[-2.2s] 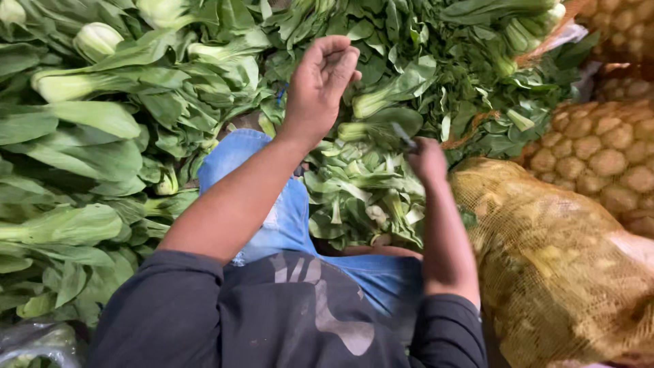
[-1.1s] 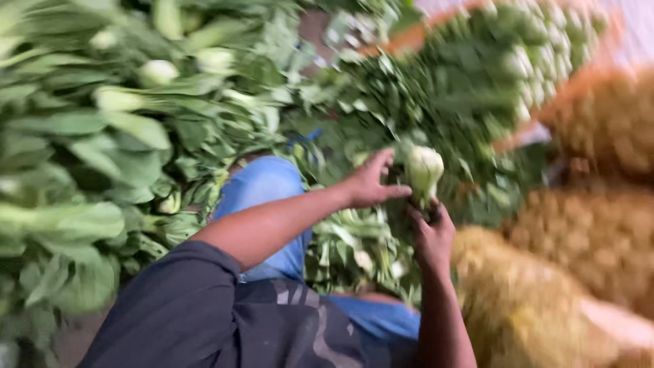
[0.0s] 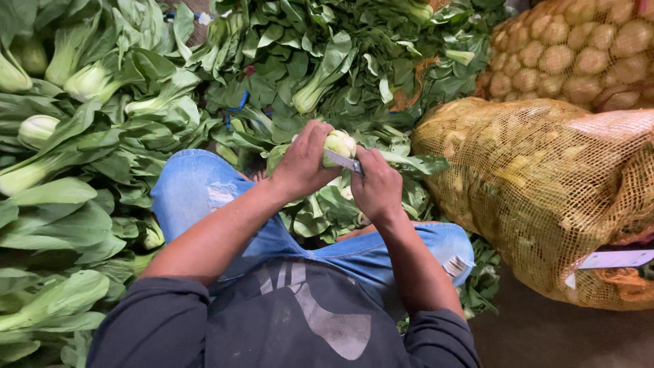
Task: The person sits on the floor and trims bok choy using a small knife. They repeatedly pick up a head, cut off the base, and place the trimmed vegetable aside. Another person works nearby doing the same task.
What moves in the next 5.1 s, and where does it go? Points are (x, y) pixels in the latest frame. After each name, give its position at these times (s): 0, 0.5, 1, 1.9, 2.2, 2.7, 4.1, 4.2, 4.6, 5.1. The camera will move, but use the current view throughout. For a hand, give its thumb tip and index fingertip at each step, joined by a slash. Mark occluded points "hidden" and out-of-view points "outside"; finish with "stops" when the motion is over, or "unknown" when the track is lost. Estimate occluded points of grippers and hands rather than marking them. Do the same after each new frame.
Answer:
small knife: (345, 162) (358, 166) (381, 146) (403, 141) (388, 133) (361, 109) (388, 107) (370, 122) (380, 152) (355, 181)
bok choy head: (332, 149) (334, 153) (329, 135) (376, 157) (335, 172) hidden hidden hidden hidden hidden
plump bok choy head: (321, 79) (321, 79) (321, 79) (321, 79) (321, 79) (321, 79) (337, 137) (335, 141) (322, 123) (335, 168)
left hand: (340, 166)/(332, 128) (343, 167)/(334, 130) (348, 149)/(326, 111) (374, 163)/(362, 141) (330, 157)/(306, 156) outside (331, 163)/(326, 109) (333, 168)/(330, 116) (327, 153)/(317, 107) (325, 199)/(341, 164)
right hand: (355, 166)/(355, 147) (357, 163)/(360, 146) (378, 164)/(378, 159) (390, 144)/(388, 144) (379, 147)/(381, 130) (359, 118)/(363, 109) (361, 125)/(353, 114) (348, 133)/(345, 121) (350, 166)/(357, 151) (373, 181)/(357, 151)

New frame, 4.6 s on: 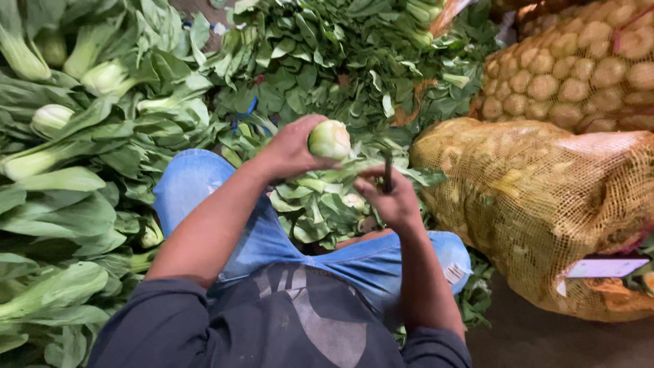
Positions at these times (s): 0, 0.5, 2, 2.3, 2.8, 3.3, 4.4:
small knife: (387, 172) (363, 197) hidden hidden hidden (410, 105) (331, 96)
plump bok choy head: (328, 141) (338, 185) (427, 161) (404, 134) outside hidden hidden
left hand: (339, 170)/(331, 127) (336, 213)/(351, 181) (358, 152)/(352, 144) (363, 167)/(355, 152) outside (261, 51)/(237, 22) (315, 75)/(307, 57)
right hand: (359, 183)/(365, 170) (380, 198)/(367, 170) (415, 157)/(427, 151) (362, 136)/(369, 125) (349, 97)/(360, 91) (394, 110)/(397, 106) (339, 102)/(336, 95)

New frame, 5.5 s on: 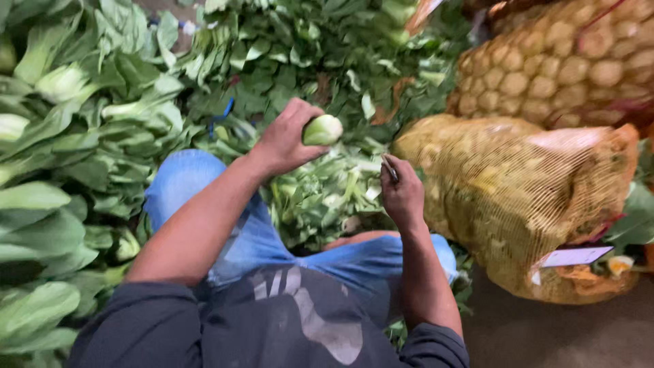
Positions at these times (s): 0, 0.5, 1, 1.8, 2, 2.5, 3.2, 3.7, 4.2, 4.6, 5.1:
small knife: (389, 169) (351, 184) (385, 204) (428, 173) (390, 173) (346, 163) (322, 178) (389, 161) (334, 80) (355, 74) (387, 66)
slim bok choy head: (321, 131) (335, 174) (340, 178) (412, 172) (377, 164) hidden hidden hidden hidden hidden hidden
small bok choy piece: hidden hidden hidden hidden hidden hidden (304, 184) (351, 196) hidden hidden hidden
bunch of bok choy: hidden hidden hidden hidden hidden hidden hidden hidden (373, 40) (357, 63) (345, 86)
left hand: (325, 151)/(321, 117) (339, 196)/(341, 160) (338, 198)/(344, 165) (377, 171)/(366, 124) (376, 189)/(375, 138) unknown
right hand: (383, 169)/(386, 157) (357, 190)/(359, 170) (369, 202)/(375, 181) (396, 163)/(427, 149) (369, 175)/(389, 141) (340, 165)/(341, 148) (314, 190)/(318, 185) (377, 175)/(385, 154) (347, 81)/(344, 36) (363, 78)/(362, 67) (370, 91)/(367, 78)

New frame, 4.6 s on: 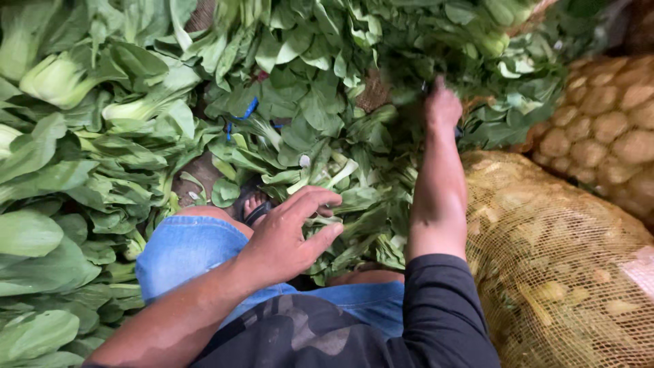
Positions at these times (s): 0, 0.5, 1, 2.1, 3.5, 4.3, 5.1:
small knife: (422, 94) (470, 105) (367, 162) hidden (397, 166) (414, 169) hidden
bunch of bok choy: (429, 61) (402, 125) (330, 173) hidden hidden hidden hidden
large bok choy head: hidden hidden hidden hidden (360, 148) (335, 158) (338, 151)
left hand: (336, 231)/(335, 201) (317, 199)/(315, 181) (285, 171)/(279, 158) (304, 124)/(303, 106) (344, 198)/(337, 135) (350, 196)/(330, 131) (355, 189)/(332, 120)
right hand: (431, 81)/(434, 64) (435, 132)/(437, 112) (336, 176)/(350, 175) (269, 159)/(273, 132) (362, 160)/(367, 137) (399, 164)/(396, 153) (398, 158)/(399, 143)

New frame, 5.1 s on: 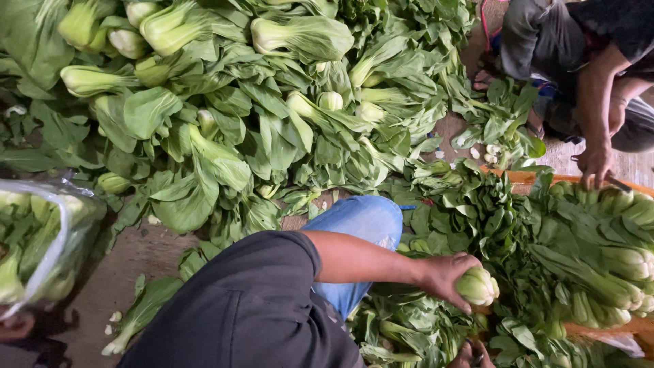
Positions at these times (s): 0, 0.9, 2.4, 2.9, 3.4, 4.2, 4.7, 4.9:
small knife: hidden (441, 325) (432, 355) outside (438, 367) outside outside outside
large bok choy head: (473, 286) (455, 310) (437, 337) (433, 327) (446, 338) outside outside outside
outer bok choy leaf: hidden hidden hidden hidden hidden hidden (416, 353) (434, 346)
left hand: (467, 315)/(480, 270) (444, 323)/(471, 296) (425, 343)/(457, 326) (417, 341)/(450, 316) (438, 349)/(460, 326) outside outside (476, 358)/(480, 363)
right hand: (475, 333)/(480, 325) (447, 344)/(463, 331) outside/(446, 356) outside (418, 337)/(444, 336) outside outside outside

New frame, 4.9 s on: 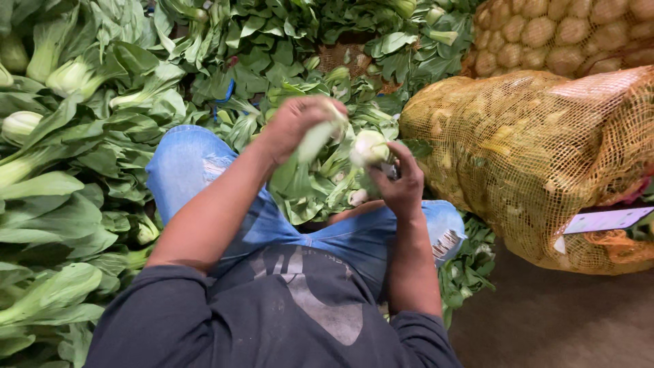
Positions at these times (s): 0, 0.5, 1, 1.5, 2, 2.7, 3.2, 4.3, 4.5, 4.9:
small knife: (388, 169) (377, 177) (350, 171) (353, 177) (360, 167) hidden hidden (312, 103) (273, 130) (273, 127)
large bok choy head: (368, 149) (349, 146) (332, 156) (332, 162) (328, 159) (281, 118) (150, 95) hidden hidden hidden
left hand: (332, 115)/(342, 111) (356, 170)/(349, 130) (338, 173)/(333, 137) (333, 177)/(334, 143) (330, 170)/(329, 138) (270, 93)/(270, 79) (78, 66)/(77, 56) unknown
right hand: (370, 169)/(389, 144) (359, 170)/(373, 148) (359, 178)/(357, 156) (359, 178)/(357, 168) (362, 174)/(359, 165) (358, 93)/(360, 83) (319, 73)/(321, 64) (308, 112)/(308, 101) (274, 137)/(269, 122) (266, 129)/(268, 126)

